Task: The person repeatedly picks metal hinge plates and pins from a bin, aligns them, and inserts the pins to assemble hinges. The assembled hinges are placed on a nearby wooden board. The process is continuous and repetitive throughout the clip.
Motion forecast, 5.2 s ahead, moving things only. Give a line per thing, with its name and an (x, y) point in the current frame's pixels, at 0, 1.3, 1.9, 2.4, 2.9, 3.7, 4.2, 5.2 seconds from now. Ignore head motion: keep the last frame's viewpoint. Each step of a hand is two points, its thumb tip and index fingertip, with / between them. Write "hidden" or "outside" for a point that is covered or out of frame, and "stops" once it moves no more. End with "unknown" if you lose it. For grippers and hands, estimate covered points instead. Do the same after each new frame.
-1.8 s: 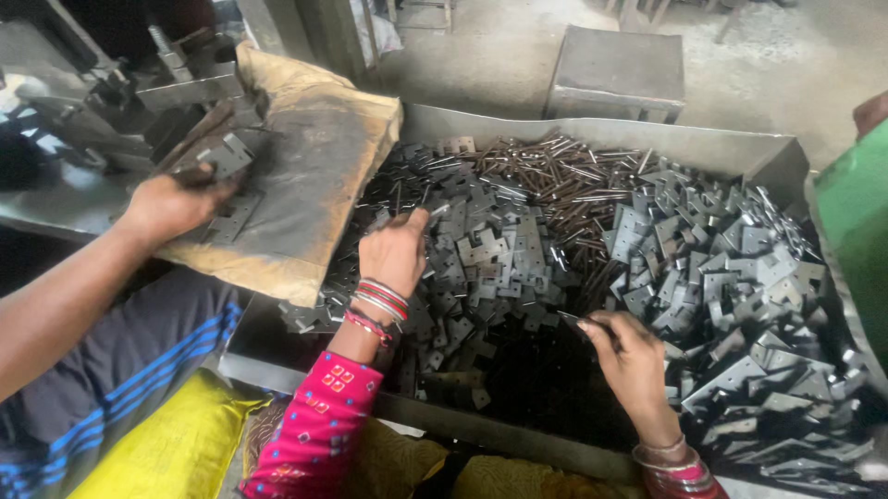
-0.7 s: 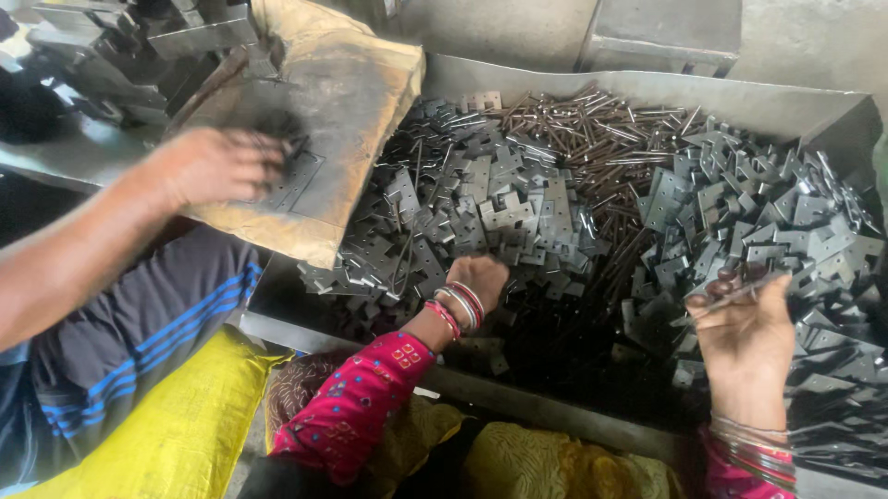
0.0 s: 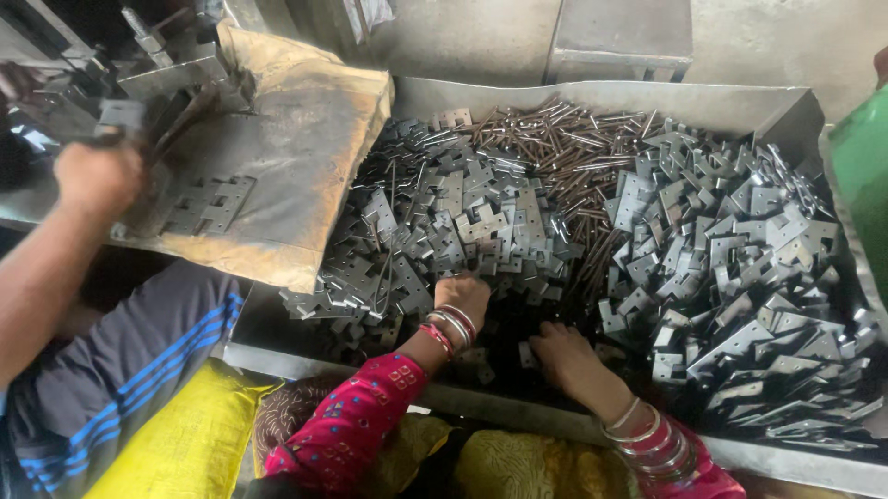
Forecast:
notched steel hinge plate: (530, 355) (582, 317) (531, 285) (420, 182) (280, 208) hidden hidden hidden
notched steel hinge plate: hidden (514, 282) (515, 279) (411, 184) (260, 199) hidden hidden hidden
notched steel hinge plate: hidden hidden hidden (613, 287) (608, 289) (539, 329) (545, 320) (558, 301)
notched steel hinge plate: hidden hidden hidden hidden hidden hidden (511, 279) (545, 298)
left hand: (475, 299)/(476, 301) (515, 265)/(523, 254) (509, 289)/(513, 267) (387, 216)/(399, 192) (362, 187)/(336, 165) (482, 326)/(481, 317) (504, 259)/(502, 264) (546, 314)/(547, 282)
right hand: (541, 360)/(534, 348) (576, 289)/(554, 290) (643, 305)/(642, 284) (618, 285)/(633, 274) (629, 280)/(635, 280) (552, 337)/(545, 318) (548, 346)/(536, 337) (563, 296)/(554, 288)

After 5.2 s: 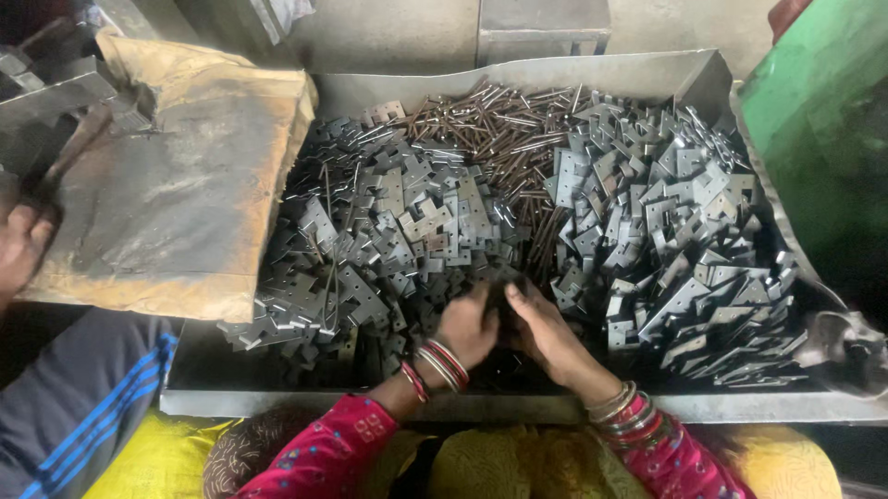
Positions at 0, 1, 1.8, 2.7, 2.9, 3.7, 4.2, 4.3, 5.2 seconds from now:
notched steel hinge plate: (506, 297) (187, 213) hidden hidden hidden hidden hidden hidden hidden
notched steel hinge plate: (493, 295) (168, 212) hidden hidden hidden hidden hidden hidden hidden
notched steel hinge plate: hidden hidden (446, 258) (451, 293) (429, 271) (440, 257) (185, 220) (155, 241) (155, 241)
notched steel hinge plate: hidden hidden (574, 290) (493, 320) (533, 285) (454, 260) (198, 222) (175, 242) (175, 242)
thin metal hinge pin: hidden hidden hidden (489, 321) (495, 327) (447, 260) hidden hidden hidden
left hand: (497, 310)/(495, 278) (462, 316)/(449, 317) (437, 275)/(436, 246) (446, 280)/(446, 270) (429, 250)/(432, 250) (432, 268)/(431, 240) (186, 223)/(156, 202) (247, 210)/(205, 188) (465, 334)/(463, 322)
right hand: (512, 290)/(503, 282) (528, 300)/(539, 291) (577, 252)/(547, 257) (491, 333)/(494, 321) (514, 298)/(516, 296) (527, 298)/(541, 284) (599, 313)/(616, 283) (597, 307)/(610, 286) (574, 267)/(581, 260)

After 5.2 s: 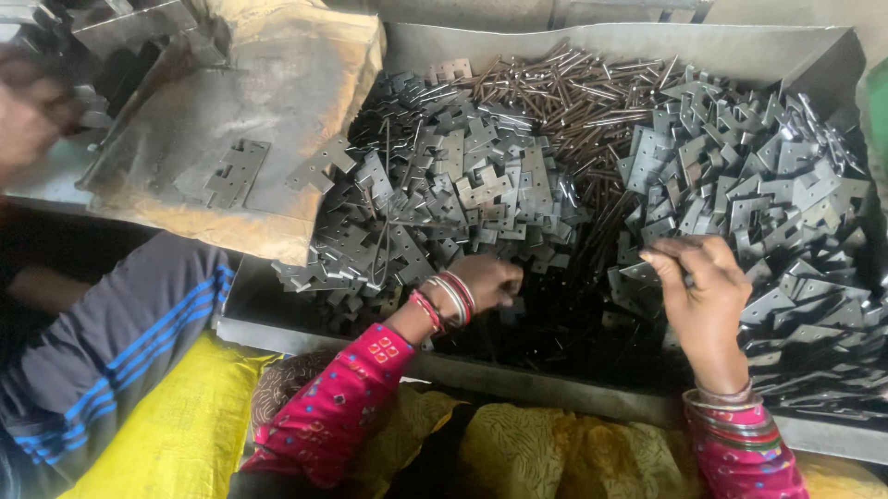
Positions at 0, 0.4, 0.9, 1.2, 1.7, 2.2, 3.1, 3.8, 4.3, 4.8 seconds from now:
notched steel hinge plate: (512, 308) (506, 269) (548, 279) (513, 208) (513, 236) (514, 258) (520, 247) (222, 164) (226, 172) (226, 172)
notched steel hinge plate: (640, 276) (607, 302) (591, 337) (591, 296) (559, 330) (559, 330) (559, 330) hidden hidden hidden
notched steel hinge plate: hidden hidden hidden hidden (710, 216) (589, 287) (536, 253) (240, 167) (245, 176) (245, 176)
notched steel hinge plate: hidden hidden hidden hidden hidden hidden hidden hidden (533, 315) (550, 302)
left hand: (510, 303)/(509, 291) (509, 247)/(503, 237) (536, 252)/(544, 255) (506, 222)/(508, 207) (443, 224)/(447, 212) (524, 259)/(523, 240) (516, 266)/(512, 231) (177, 160)/(174, 147) (424, 262)/(434, 253) (428, 229)/(432, 223)
right hand: (647, 249)/(657, 242) (605, 282)/(606, 265) (589, 314)/(592, 282) (620, 284)/(619, 272) (705, 252)/(697, 235) (587, 270)/(568, 268) (542, 295)/(547, 264) (549, 343)/(536, 307) (546, 302)/(549, 292) (536, 312)/(533, 307)

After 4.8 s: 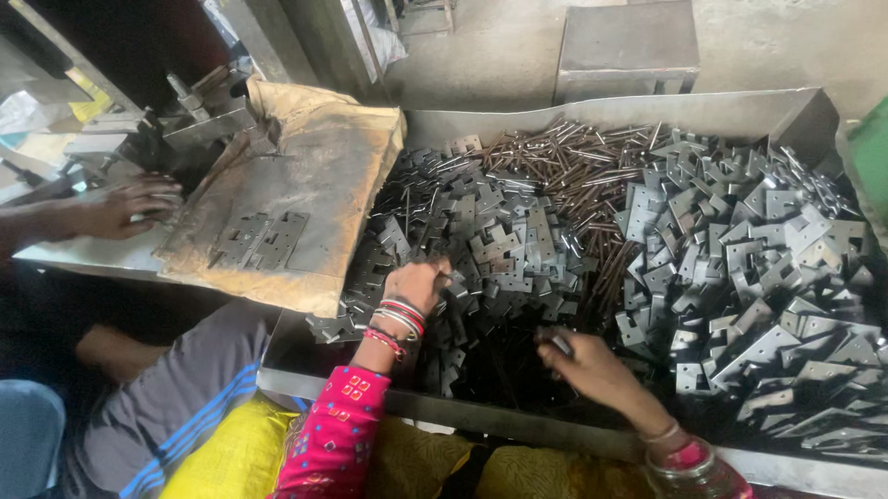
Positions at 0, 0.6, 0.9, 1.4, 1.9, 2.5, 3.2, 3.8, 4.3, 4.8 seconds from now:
notched steel hinge plate: hidden (464, 284) (467, 285) (541, 318) (511, 315) (523, 303) (279, 173) (282, 201) stops
notched steel hinge plate: (556, 342) (577, 329) (588, 321) (562, 327) (523, 321) (536, 308) (288, 174) (293, 204) stops
thin metal hinge pin: hidden hidden (559, 366) (536, 340) (517, 318) hidden hidden hidden hidden hidden
left hand: (442, 281)/(445, 275) (459, 271)/(453, 265) (472, 272)/(470, 270) (550, 336)/(535, 307) (513, 318)/(514, 298) (512, 318)/(522, 295) (275, 188)/(281, 171) (472, 273)/(469, 263) (470, 299)/(473, 282) (505, 304)/(499, 290)
right hand: (546, 354)/(543, 350) (542, 389)/(542, 370) (565, 336)/(571, 338) (574, 317)/(563, 327) (636, 309)/(638, 288) (630, 373)/(638, 350) (638, 382)/(631, 357) (623, 347)/(623, 337) (637, 380)/(637, 361) (639, 359)/(630, 348)

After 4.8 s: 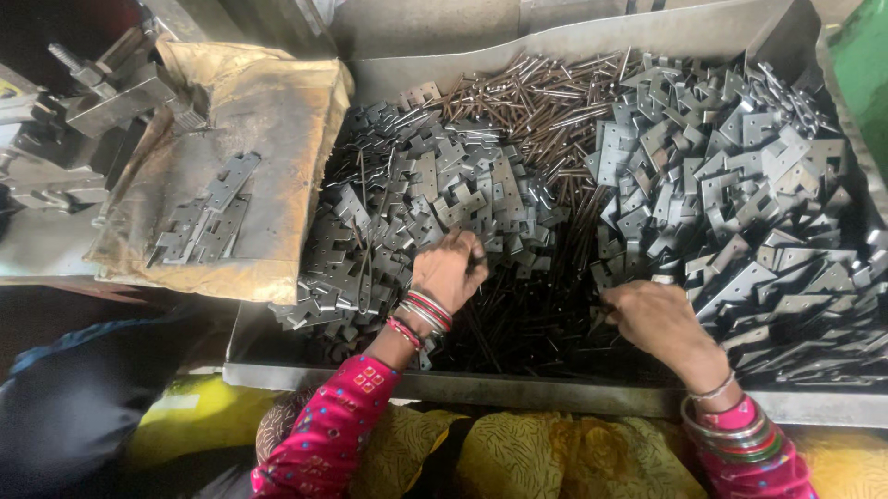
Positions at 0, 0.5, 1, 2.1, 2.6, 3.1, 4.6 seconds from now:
notched steel hinge plate: hidden (476, 266) hidden (516, 298) (499, 287) (294, 168) hidden
notched steel hinge plate: (604, 284) (604, 298) (605, 310) (563, 290) (517, 288) (305, 168) hidden
thin metal hinge pin: hidden hidden hidden (526, 273) (509, 287) hidden hidden
left hand: (477, 267)/(470, 253) (488, 259)/(478, 240) (478, 347)/(494, 335) (527, 285)/(529, 281) (500, 279)/(520, 262) (289, 184)/(285, 176) (485, 310)/(486, 295)
right hand: (619, 308)/(610, 297) (618, 294)/(623, 280) (614, 311)/(620, 289) (574, 272)/(568, 271) (580, 258)/(570, 252) (548, 284)/(547, 267) outside

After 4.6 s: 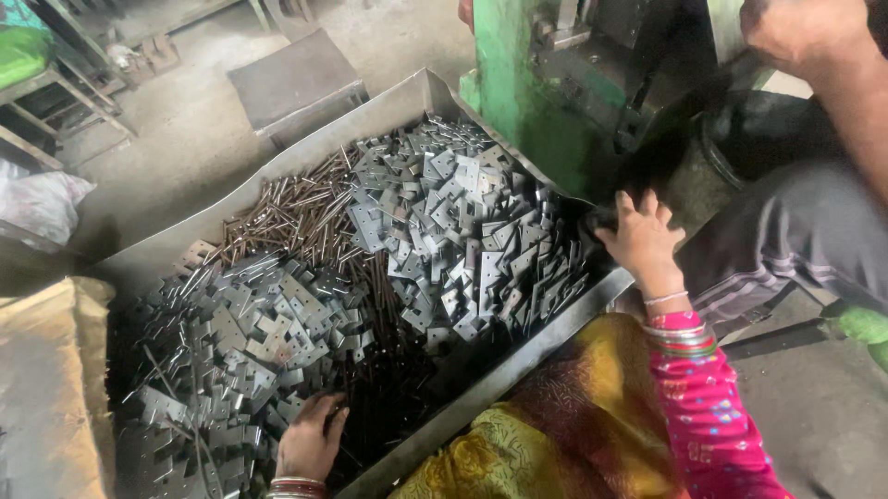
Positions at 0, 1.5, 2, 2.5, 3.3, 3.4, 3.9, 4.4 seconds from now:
dirty grey rag: (605, 226) (372, 322) (345, 371) (394, 396) (343, 397) (334, 369) (360, 361) (308, 371)
left hand: (343, 413)/(337, 399) (304, 373)/(297, 352) (330, 373)/(307, 325) (424, 384)/(421, 346) (311, 356)/(333, 357) (291, 363)/(311, 360) (359, 356)/(354, 341) (277, 358)/(301, 352)
right hand: (601, 234)/(616, 201) (397, 321)/(391, 291) (358, 421)/(334, 377) (423, 303)/(415, 317) (388, 389)/(344, 387) (384, 373)/(345, 376) (395, 401)/(363, 374) (406, 324)/(328, 366)

